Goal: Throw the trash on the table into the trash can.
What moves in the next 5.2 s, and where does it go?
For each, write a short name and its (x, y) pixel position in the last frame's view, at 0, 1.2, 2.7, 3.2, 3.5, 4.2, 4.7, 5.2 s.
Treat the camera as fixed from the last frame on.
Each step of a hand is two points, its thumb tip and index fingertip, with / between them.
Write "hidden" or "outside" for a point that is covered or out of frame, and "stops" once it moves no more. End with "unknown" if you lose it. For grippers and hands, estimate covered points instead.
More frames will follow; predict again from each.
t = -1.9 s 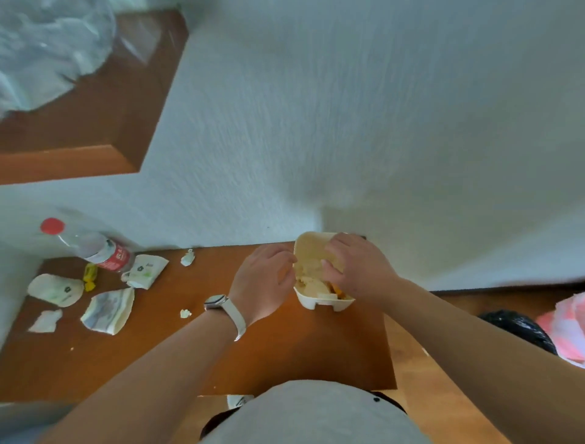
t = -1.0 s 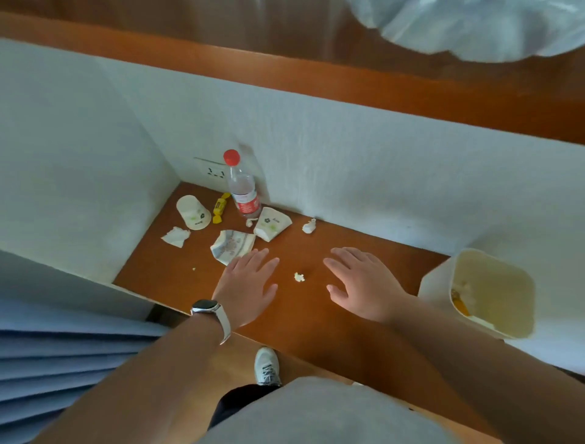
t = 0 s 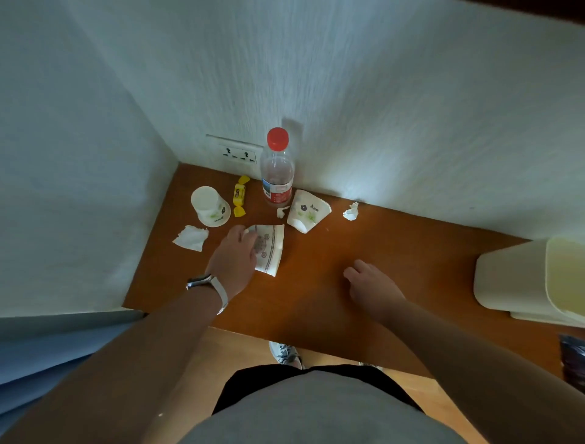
flattened paper cup with grey print: (266, 248) (538, 263) hidden (547, 288) stops
flattened paper cup with flower print: (308, 211) (308, 211) (308, 211) (308, 211) (308, 211) (317, 209) (333, 221) (494, 225)
twisted white tissue wad: (351, 211) (351, 211) (351, 211) (351, 211) (351, 211) (349, 235) (378, 253) (525, 267)
left hand: (252, 248)/(253, 233) (540, 256)/(545, 234) (486, 270)/(482, 239) (342, 257)/(335, 229) (308, 234)/(298, 215) (313, 223)/(301, 205) (333, 241)/(323, 218) (492, 249)/(474, 211)
right hand: (352, 281)/(344, 276) outside (556, 279)/(540, 252) (413, 263)/(405, 234) (366, 242)/(364, 221) (356, 235)/(348, 230) (380, 255)/(375, 249) (541, 269)/(534, 258)

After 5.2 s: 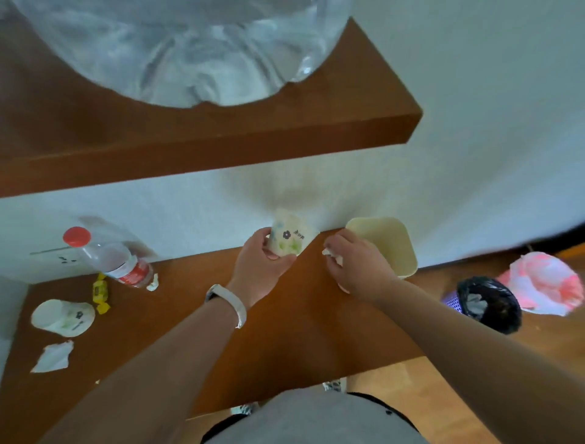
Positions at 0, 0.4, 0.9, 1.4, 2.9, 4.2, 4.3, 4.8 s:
flattened paper cup with flower print: (291, 234) (364, 231) (374, 261) stops
twisted white tissue wad: (332, 255) (398, 244) hidden hidden hidden hidden hidden hidden
small white tissue scrap: (153, 283) (153, 283) (153, 283) (153, 283) hidden (304, 259) (337, 259) (404, 264)
flat piece of white tissue: (53, 357) (53, 357) (53, 357) (53, 357) (61, 352) (264, 266) (297, 259) (380, 250)
left hand: (294, 254)/(276, 229) (368, 243)/(353, 213) (379, 252)/(370, 232) (293, 277)/(280, 248) (59, 376)/(62, 351) (254, 276)/(259, 274) (289, 268)/(293, 266) (376, 256)/(377, 256)
right hand: (330, 254)/(326, 247) (401, 247)/(400, 238) (405, 253)/(402, 248) (327, 260)/(316, 237) (149, 307)/(142, 301) (304, 265)/(298, 254) (333, 262)/(328, 248) (408, 264)/(401, 251)

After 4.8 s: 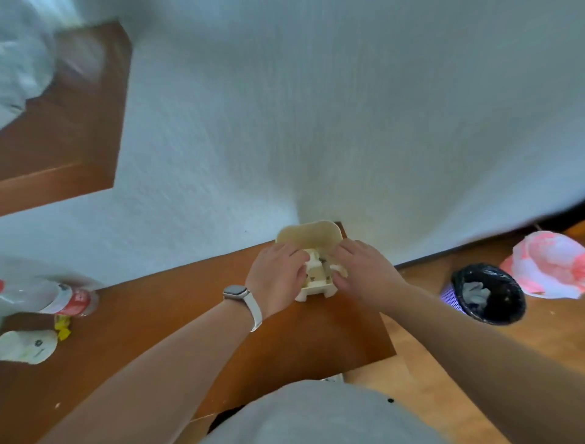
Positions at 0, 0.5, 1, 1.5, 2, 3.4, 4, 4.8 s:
white paper cup: (27, 346) (27, 346) (27, 346) (27, 346) (27, 346) outside (3, 377) (214, 270)
yellow candy wrapper: (62, 326) (62, 326) (62, 326) (62, 326) (62, 326) (44, 346) (64, 339) (271, 248)
left hand: (301, 266)/(304, 265) (264, 275)/(260, 252) (169, 317)/(162, 293) (28, 382)/(26, 357) (1, 373)/outside outside outside (213, 279)/(209, 245)
right hand: (333, 270)/(328, 257) (290, 265)/(285, 245) (199, 295)/(197, 271) (58, 361)/(65, 330) (15, 366)/(14, 341) (43, 357)/(38, 347) (56, 353)/(48, 337) (265, 261)/(265, 243)

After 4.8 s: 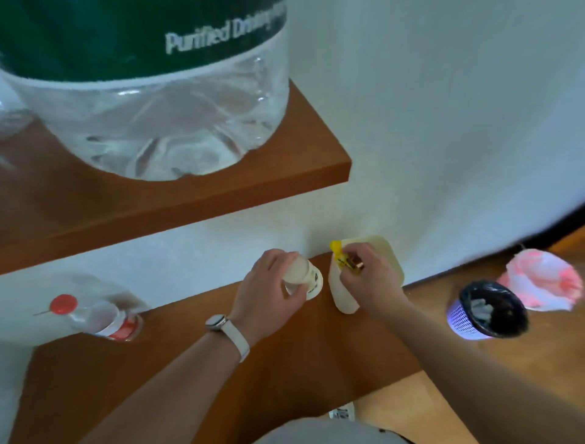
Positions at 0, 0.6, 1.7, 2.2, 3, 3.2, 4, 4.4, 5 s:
white paper cup: (303, 276) (369, 248) (382, 263) (367, 268) stops
yellow candy wrapper: (344, 257) (384, 247) (383, 284) stops
plastic bottle with red cap: (99, 320) (99, 320) (99, 320) (99, 320) (99, 320) (99, 320) (99, 316) (91, 320) (197, 289)
left hand: (305, 284)/(297, 253) (376, 251)/(370, 228) (388, 271)/(388, 253) (336, 269)/(330, 243) (90, 375)/(80, 352) (65, 360)/(46, 340) (86, 320)/(69, 305) (68, 323)/(51, 309) (183, 289)/(169, 271)
right hand: (343, 268)/(342, 252) (390, 250)/(389, 238) (401, 253)/(398, 245) (354, 254)/(348, 240) (140, 333)/(139, 303) (101, 334)/(102, 302) (87, 313)/(106, 301) (114, 314)/(114, 325) (230, 298)/(231, 308)

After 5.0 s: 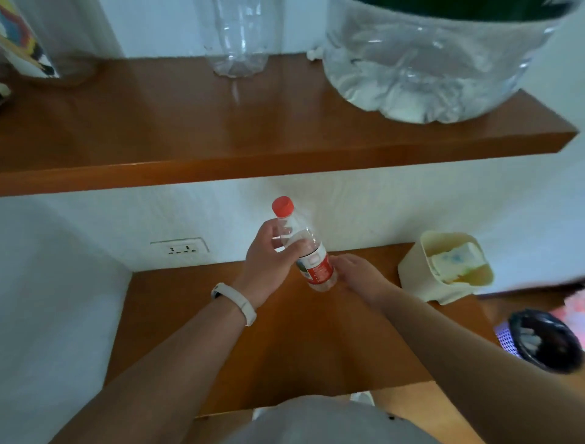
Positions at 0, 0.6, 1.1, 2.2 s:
plastic bottle with red cap: (303, 245) (435, 228) (447, 230) (445, 231)
left hand: (308, 239)/(292, 222) (454, 214)/(439, 205) (483, 208)/(460, 193) (477, 251)/(451, 224)
right hand: (331, 259)/(326, 269) (472, 244)/(466, 251) (496, 241)/(486, 247) (484, 248)/(475, 242)

